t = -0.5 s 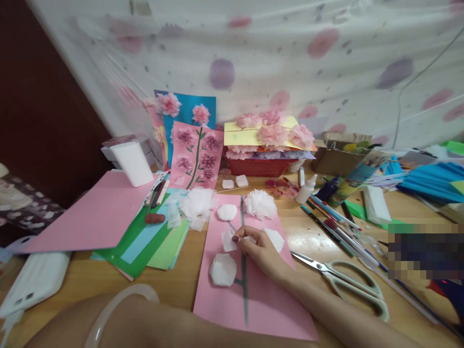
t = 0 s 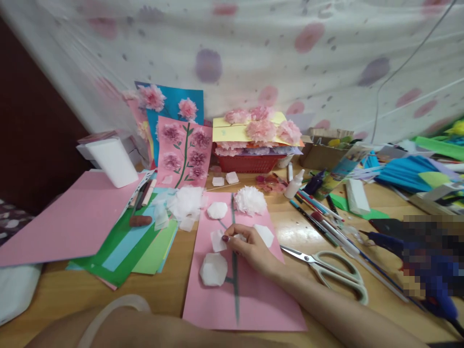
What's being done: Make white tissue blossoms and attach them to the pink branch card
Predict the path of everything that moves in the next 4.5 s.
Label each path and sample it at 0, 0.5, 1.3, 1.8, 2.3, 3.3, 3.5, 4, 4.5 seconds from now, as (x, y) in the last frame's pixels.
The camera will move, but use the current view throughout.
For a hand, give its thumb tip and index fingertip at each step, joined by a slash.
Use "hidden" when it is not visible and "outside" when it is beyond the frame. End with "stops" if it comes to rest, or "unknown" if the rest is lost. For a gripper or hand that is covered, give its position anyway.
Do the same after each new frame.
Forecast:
small stack of white tissue squares: (218, 241) (220, 230) (226, 229) (225, 228) (222, 229) (224, 228) (228, 227) (225, 229) (222, 231)
right hand: (225, 240)/(226, 244) (228, 237)/(229, 241) (229, 226)/(228, 233) (226, 231)/(227, 236) (225, 232)/(227, 236) (228, 225)/(227, 233) (232, 224)/(225, 234) (227, 228)/(226, 238) (225, 233)/(226, 236)

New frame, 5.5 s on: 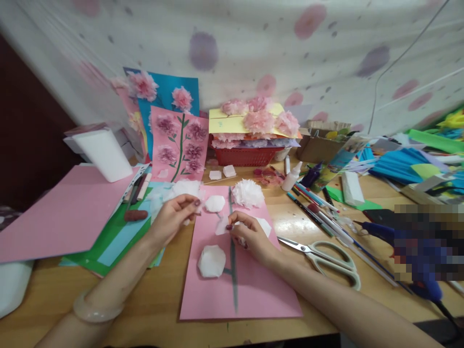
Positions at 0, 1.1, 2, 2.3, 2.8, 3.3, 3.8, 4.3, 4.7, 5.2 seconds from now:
small stack of white tissue squares: (223, 225) hidden (252, 207) (258, 207) (268, 207) (238, 217) (226, 211) (229, 219) (228, 215) (228, 214)
thin white tissue square: (194, 198) (152, 196) hidden hidden hidden hidden hidden hidden hidden hidden
left hand: (202, 203)/(199, 204) (149, 199)/(142, 195) (199, 228)/(204, 223) (213, 228)/(216, 223) (233, 220)/(233, 209) (229, 216)/(229, 211) (223, 213)/(215, 211) (229, 220)/(223, 218) (221, 213)/(216, 204) (222, 217)/(220, 216)
right hand: (230, 231)/(229, 229) (159, 177)/(167, 192) (244, 212)/(250, 216) (305, 213)/(325, 226) (265, 174)/(251, 193) (237, 231)/(224, 205) (233, 207)/(233, 208) (236, 214)/(237, 220) (233, 212)/(234, 220) (234, 213)/(232, 224)

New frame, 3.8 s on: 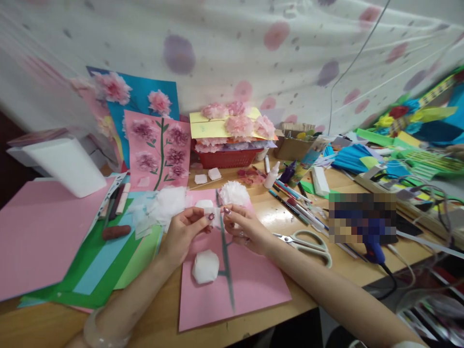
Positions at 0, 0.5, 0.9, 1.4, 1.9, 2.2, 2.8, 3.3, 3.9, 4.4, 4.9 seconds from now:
left hand: (214, 219)/(205, 217) (220, 225)/(214, 223) (212, 219)/(206, 211) (213, 222)/(211, 222) (215, 229)/(211, 231) (216, 229)/(211, 231) (216, 228)/(212, 232) (214, 223)/(217, 219) (173, 195)/(170, 192) (216, 225)/(215, 221) (215, 226)/(214, 223)
right hand: (224, 212)/(223, 213) (227, 219)/(228, 224) (223, 217)/(224, 224) (225, 218)/(223, 228) (223, 219)/(225, 233) (221, 224)/(222, 233) (221, 226)/(220, 231) (220, 223)/(218, 230) (218, 223)/(223, 232) (218, 223)/(215, 229) (218, 223)/(216, 229)

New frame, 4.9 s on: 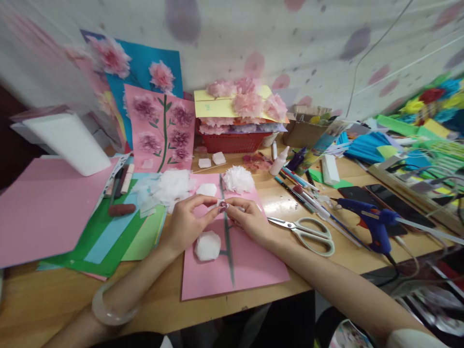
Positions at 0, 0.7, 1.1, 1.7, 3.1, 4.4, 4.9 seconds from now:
small stack of white tissue squares: (220, 204) (215, 208) (213, 209) (221, 203) (218, 206) (237, 217) (233, 215)
thin white tissue square: hidden (210, 193) (187, 182) hidden hidden hidden hidden
left hand: (219, 207)/(218, 204) (206, 193)/(204, 194) (181, 183)/(183, 182) (215, 205)/(216, 204) (209, 192)/(205, 195) (200, 193)/(201, 190) (232, 223)/(237, 224)
right hand: (221, 204)/(219, 210) (220, 209)/(220, 215) (219, 209)/(222, 214) (227, 201)/(229, 211) (222, 206)/(228, 209) (230, 197)/(226, 195) (229, 198)/(217, 200)

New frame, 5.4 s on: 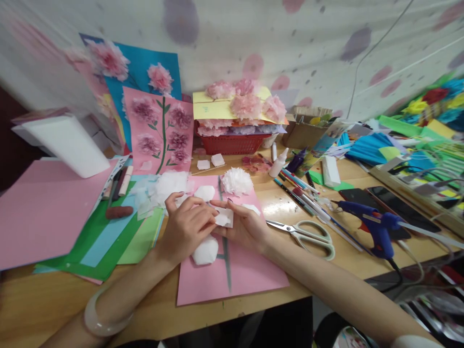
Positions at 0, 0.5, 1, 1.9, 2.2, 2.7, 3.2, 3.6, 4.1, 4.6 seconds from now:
small stack of white tissue squares: (224, 217) (222, 214) (223, 210) (218, 207) (214, 205) (218, 208) (218, 207) (219, 207) (216, 210) (216, 212)
left hand: (217, 215)/(213, 225) (217, 216)/(206, 222) (209, 209)/(215, 210) (215, 207)/(198, 212) (214, 208)/(205, 198) (213, 210)/(211, 211) (216, 212)/(209, 210) (210, 208)/(208, 210) (215, 214)/(208, 217) (216, 214)/(209, 218)
right hand: (224, 201)/(216, 204) (222, 222)/(214, 204) (224, 219)/(217, 202) (223, 204)/(219, 207) (218, 209)/(223, 214) (222, 206)/(227, 222) (222, 204)/(223, 220) (222, 206)/(216, 215) (220, 210)/(219, 219) (220, 213)/(220, 219)

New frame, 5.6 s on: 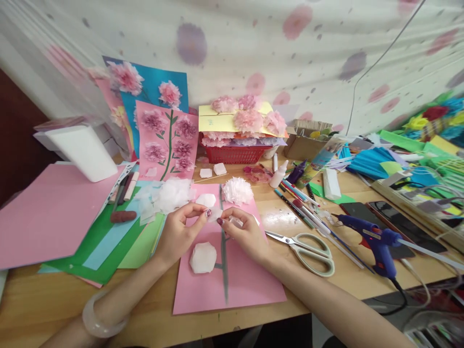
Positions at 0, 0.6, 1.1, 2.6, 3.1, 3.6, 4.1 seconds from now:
thin white tissue square: (212, 213) (169, 192) hidden hidden hidden hidden hidden
left hand: (208, 213)/(207, 213) (177, 188)/(174, 184) (204, 211)/(207, 214) (211, 219)/(208, 220) (213, 223)/(210, 217) (208, 214)/(209, 216) (200, 205)/(199, 208)

